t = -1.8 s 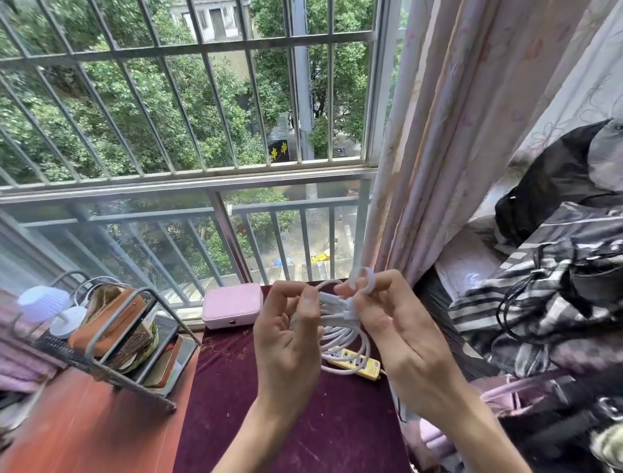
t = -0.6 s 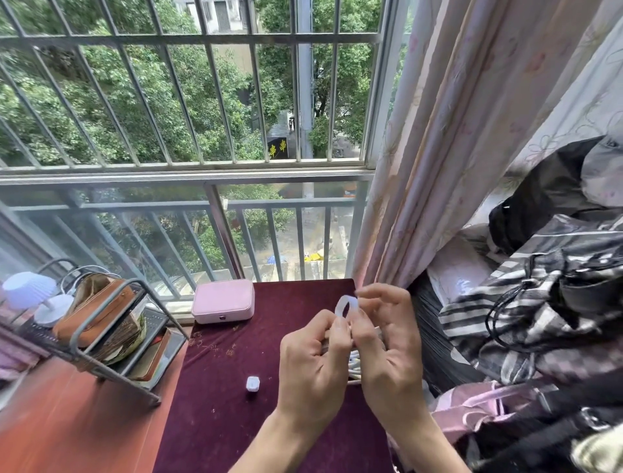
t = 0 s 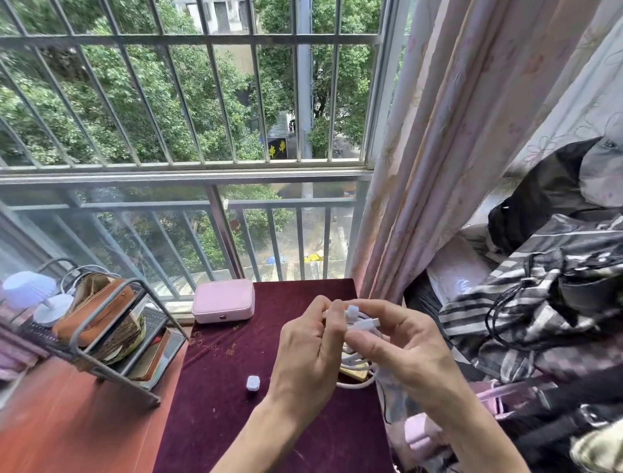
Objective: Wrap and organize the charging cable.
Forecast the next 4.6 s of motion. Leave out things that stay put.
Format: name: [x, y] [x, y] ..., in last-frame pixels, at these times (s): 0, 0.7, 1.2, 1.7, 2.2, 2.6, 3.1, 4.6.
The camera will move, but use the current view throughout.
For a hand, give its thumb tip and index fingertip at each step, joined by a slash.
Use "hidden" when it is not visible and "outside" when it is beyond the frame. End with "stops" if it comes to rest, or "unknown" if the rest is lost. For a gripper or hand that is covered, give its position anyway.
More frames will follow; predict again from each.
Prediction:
coiled white charging cable: [354, 351] [348, 346] [334, 348] [345, 352] [350, 352] [349, 349] [346, 347] [344, 351]
left hand: [341, 301]/[350, 334] [334, 295]/[349, 320] [322, 300]/[320, 318] [326, 312]/[325, 314] [332, 309]/[330, 322] [332, 315]/[345, 315] [330, 309]/[349, 321] [323, 309]/[330, 298]
right hand: [346, 335]/[338, 305] [343, 340]/[344, 328] [331, 352]/[331, 353] [346, 322]/[344, 320] [346, 304]/[348, 315] [360, 307]/[354, 305] [354, 298]/[348, 304] [346, 298]/[349, 290]

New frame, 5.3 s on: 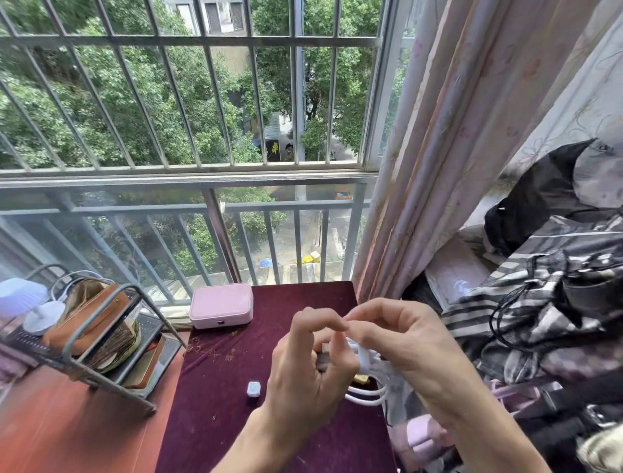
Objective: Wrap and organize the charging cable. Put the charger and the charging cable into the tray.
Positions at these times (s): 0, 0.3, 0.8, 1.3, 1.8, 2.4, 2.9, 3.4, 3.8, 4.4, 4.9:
coiled white charging cable: [364, 374] [358, 372] [340, 348] [305, 386] [319, 431] [341, 455] [346, 442] outside outside outside outside
white charger plug: [253, 389] [253, 389] [253, 389] [253, 389] [253, 389] [255, 389] [247, 460] outside outside outside outside
left hand: [340, 333]/[339, 322] [339, 330]/[340, 321] [325, 335]/[339, 353] [294, 394]/[302, 396] [262, 426]/[262, 428] [261, 392]/[249, 395] [257, 470]/outside outside outside outside outside
right hand: [340, 327]/[340, 328] [342, 318]/[329, 324] [344, 312]/[327, 311] [310, 394]/[311, 416] [327, 436]/[331, 457] [350, 459]/[344, 464] [355, 442]/[347, 444] outside outside outside outside

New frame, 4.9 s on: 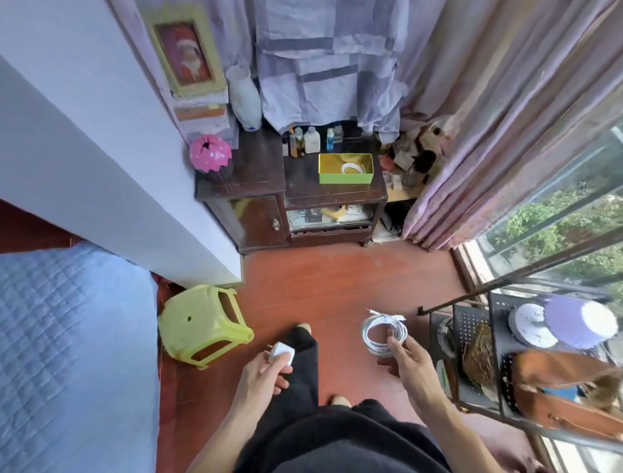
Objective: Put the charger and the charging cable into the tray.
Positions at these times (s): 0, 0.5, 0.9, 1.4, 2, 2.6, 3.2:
coiled white charging cable: [384, 333] [394, 244] [411, 180] [386, 149] [363, 153] [352, 173] [354, 159]
white charger plug: [281, 354] [308, 204] [343, 151] [333, 129] [331, 120] [331, 148] [335, 150]
left hand: [286, 359]/[286, 362] [310, 212]/[310, 223] [343, 162]/[339, 173] [334, 141]/[330, 153] [334, 131]/[330, 136] [333, 160]/[330, 162] [340, 157]/[330, 164]
right hand: [391, 342]/[381, 340] [396, 252]/[390, 249] [416, 184]/[410, 187] [392, 151]/[386, 155] [365, 151]/[369, 157] [357, 173]/[362, 176] [364, 166]/[363, 167]

